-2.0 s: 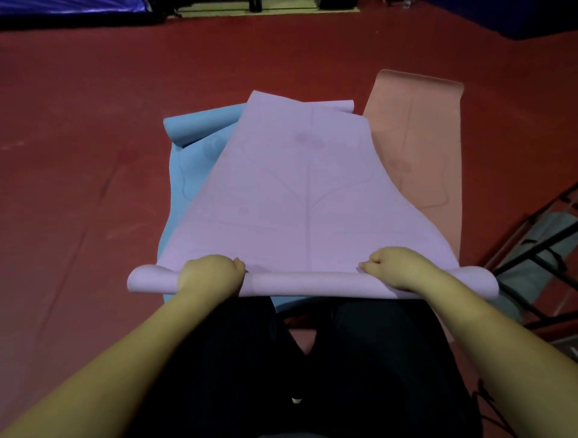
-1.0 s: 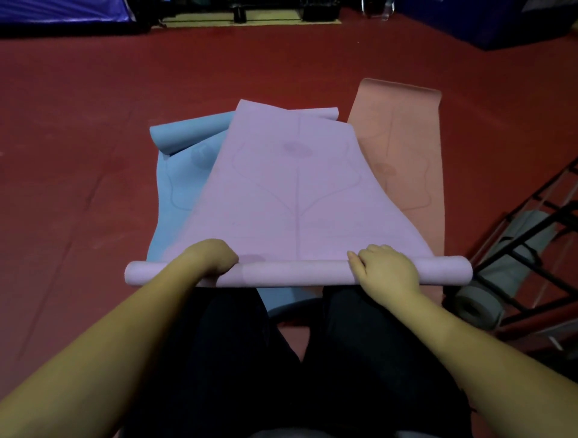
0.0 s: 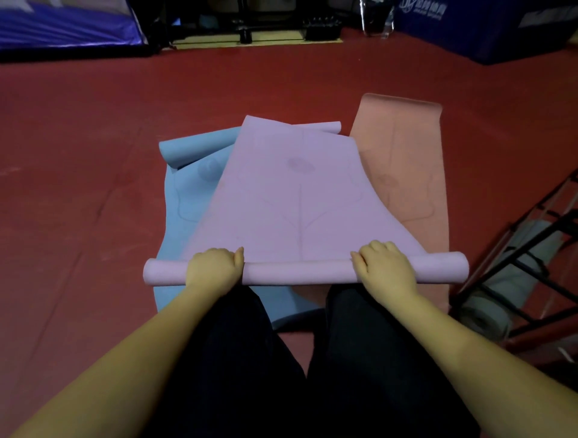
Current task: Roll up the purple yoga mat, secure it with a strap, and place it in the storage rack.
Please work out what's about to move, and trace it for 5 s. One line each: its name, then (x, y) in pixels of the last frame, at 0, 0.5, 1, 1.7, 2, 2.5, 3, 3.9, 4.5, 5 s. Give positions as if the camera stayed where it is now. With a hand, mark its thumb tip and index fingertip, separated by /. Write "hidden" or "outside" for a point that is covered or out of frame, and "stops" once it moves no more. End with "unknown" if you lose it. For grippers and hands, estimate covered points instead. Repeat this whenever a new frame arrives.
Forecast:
left hand: (239, 247)/(227, 264) (240, 224)/(227, 236) (240, 253)/(230, 260) (247, 251)/(235, 262) (244, 255)/(227, 277) (246, 242)/(232, 257) (245, 245)/(229, 259) (248, 240)/(231, 260) (249, 242)/(236, 259) (252, 242)/(235, 248)
right hand: (354, 257)/(366, 269) (360, 229)/(369, 243) (356, 254)/(358, 260) (359, 251)/(371, 267) (353, 239)/(359, 250) (359, 249)/(368, 253) (354, 256)/(368, 271) (348, 233)/(360, 240) (356, 242)/(364, 251) (344, 255)/(366, 267)

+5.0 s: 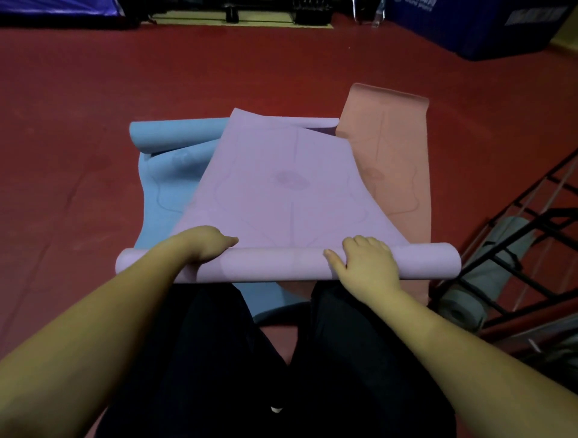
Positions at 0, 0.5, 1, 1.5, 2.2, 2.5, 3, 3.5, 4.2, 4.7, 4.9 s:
purple yoga mat: (292, 226) (290, 221) (294, 230) (291, 227) (292, 221) (295, 222) (298, 232) (298, 228) (297, 224) (296, 238) (296, 236)
left hand: (235, 235)/(216, 242) (225, 246)/(212, 260) (229, 237)/(216, 258) (226, 239)/(214, 243) (229, 244)/(212, 262) (230, 229)/(216, 248) (228, 245)/(220, 258) (235, 240)/(224, 245) (227, 228)/(215, 249) (222, 237)/(209, 248) (221, 238)/(211, 244)
right hand: (330, 251)/(352, 263) (323, 226)/(340, 237) (330, 242)/(341, 244) (338, 246)/(346, 256) (327, 225)/(339, 236) (330, 223)/(342, 231) (339, 233)/(350, 247) (333, 247)/(347, 258) (320, 222)/(335, 227) (323, 227)/(332, 237) (331, 225)/(338, 240)

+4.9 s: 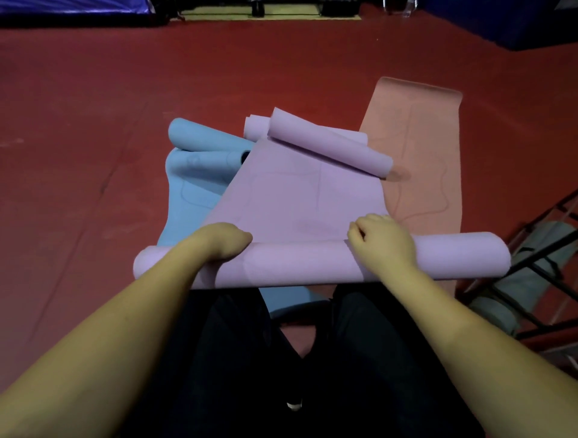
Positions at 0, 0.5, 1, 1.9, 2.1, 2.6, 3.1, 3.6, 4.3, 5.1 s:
purple yoga mat: (319, 235) (318, 228) (319, 226) (317, 239) (318, 238) (318, 233) (318, 231) (318, 248) (313, 241) (313, 235)
left hand: (244, 234)/(234, 240) (237, 217)/(234, 230) (244, 228)/(235, 243) (247, 232)/(233, 233) (248, 247)/(237, 254) (239, 218)/(227, 241) (247, 219)/(230, 238) (242, 231)/(221, 242) (247, 223)/(233, 225) (240, 224)/(226, 239)
right hand: (356, 226)/(363, 241) (344, 236)/(356, 247) (334, 217)/(348, 224) (343, 217)/(352, 234) (337, 243)/(349, 245) (329, 226)/(346, 237) (328, 215)/(346, 222) (324, 226)/(335, 232) (322, 231)/(338, 238) (312, 214)/(332, 220)

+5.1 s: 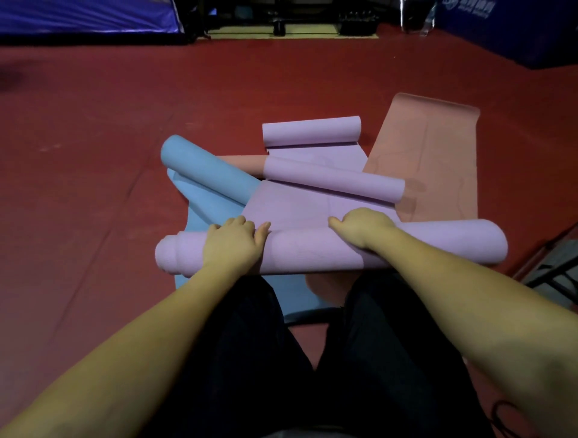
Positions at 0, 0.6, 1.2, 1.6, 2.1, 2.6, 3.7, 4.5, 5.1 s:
purple yoga mat: (330, 238) (325, 256) (321, 247) (323, 243) (331, 255) (323, 250) (324, 256) (317, 250) (316, 244)
left hand: (262, 224)/(248, 239) (259, 231)/(241, 238) (258, 211)/(247, 226) (264, 298)/(263, 238) (272, 293)/(271, 233) (270, 275)/(275, 235) (264, 291)/(271, 238) (266, 257)/(273, 237) (263, 280)/(262, 224)
right hand: (329, 218)/(347, 226) (332, 219)/(343, 232) (335, 229)/(352, 236) (331, 219)/(345, 225) (334, 225)/(346, 226) (339, 240)/(352, 240) (326, 223)/(338, 227) (333, 225)/(341, 229) (327, 213)/(335, 222)

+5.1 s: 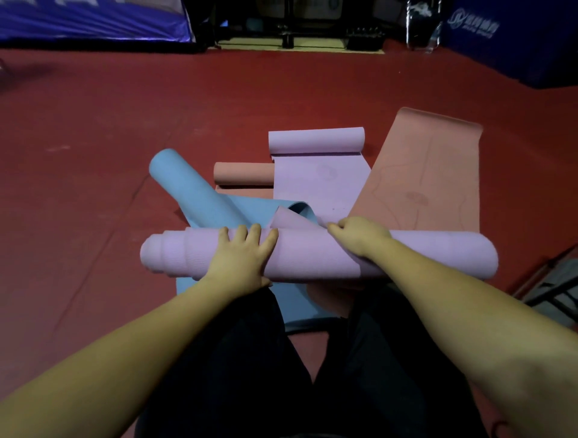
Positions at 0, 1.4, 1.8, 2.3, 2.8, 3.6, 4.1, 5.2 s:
purple yoga mat: (320, 253) (315, 254) (318, 250) (324, 268) (312, 256) (318, 251) (312, 252) (307, 253)
left hand: (265, 287)/(267, 232) (273, 261)/(268, 233) (265, 281)/(268, 225) (263, 296)/(264, 242) (260, 263)/(268, 240) (257, 283)/(262, 230) (256, 284)/(261, 220) (266, 297)/(265, 242)
right hand: (331, 223)/(338, 231) (328, 226)/(342, 239) (327, 216)/(338, 227) (317, 229)/(321, 236) (328, 240)/(343, 238) (321, 218)/(334, 229) (315, 210)/(329, 218) (311, 218)/(325, 229)

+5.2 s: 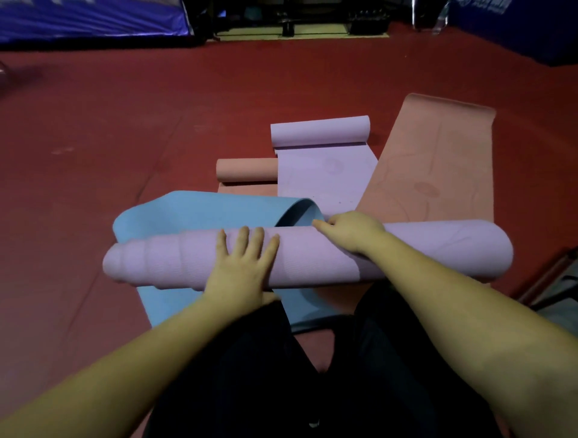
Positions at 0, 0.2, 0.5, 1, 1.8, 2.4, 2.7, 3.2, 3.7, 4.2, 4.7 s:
purple yoga mat: (312, 256) (313, 253) (315, 252) (311, 265) (310, 256) (312, 270) (306, 281) (311, 275) (309, 266) (301, 258) (308, 258)
left hand: (270, 305)/(267, 247) (259, 293)/(272, 238) (264, 288)/(273, 230) (263, 301)/(271, 237) (261, 303)/(275, 249) (250, 321)/(261, 251) (254, 332)/(260, 264) (257, 332)/(262, 256) (274, 297)/(268, 241) (271, 230)/(257, 237) (270, 208)/(251, 207)
right hand: (315, 220)/(330, 230) (312, 217)/(327, 227) (314, 213)/(328, 221) (320, 223)/(334, 235) (310, 217)/(327, 224) (308, 224)/(317, 230) (306, 236)/(317, 242) (335, 227)/(334, 209) (348, 199)/(354, 196) (359, 215)/(352, 215) (360, 216)/(352, 217)

